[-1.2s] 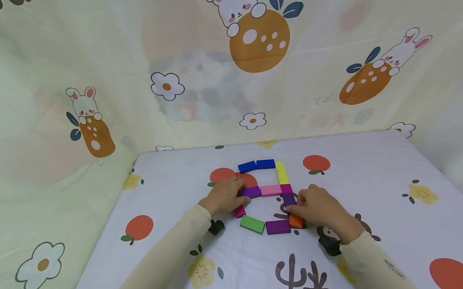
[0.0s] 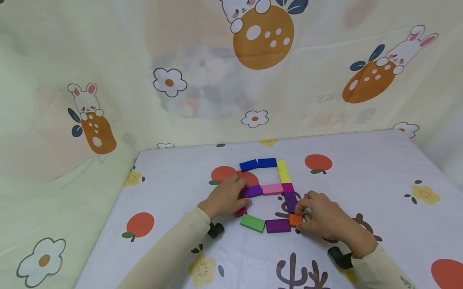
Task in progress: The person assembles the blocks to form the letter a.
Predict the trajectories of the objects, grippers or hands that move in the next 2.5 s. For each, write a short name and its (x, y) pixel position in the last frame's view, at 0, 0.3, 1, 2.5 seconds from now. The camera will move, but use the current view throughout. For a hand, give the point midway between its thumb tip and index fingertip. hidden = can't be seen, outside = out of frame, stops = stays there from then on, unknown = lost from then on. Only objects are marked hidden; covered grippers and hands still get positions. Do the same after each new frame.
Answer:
right hand: (302, 221) (306, 218) (317, 219) (317, 219)

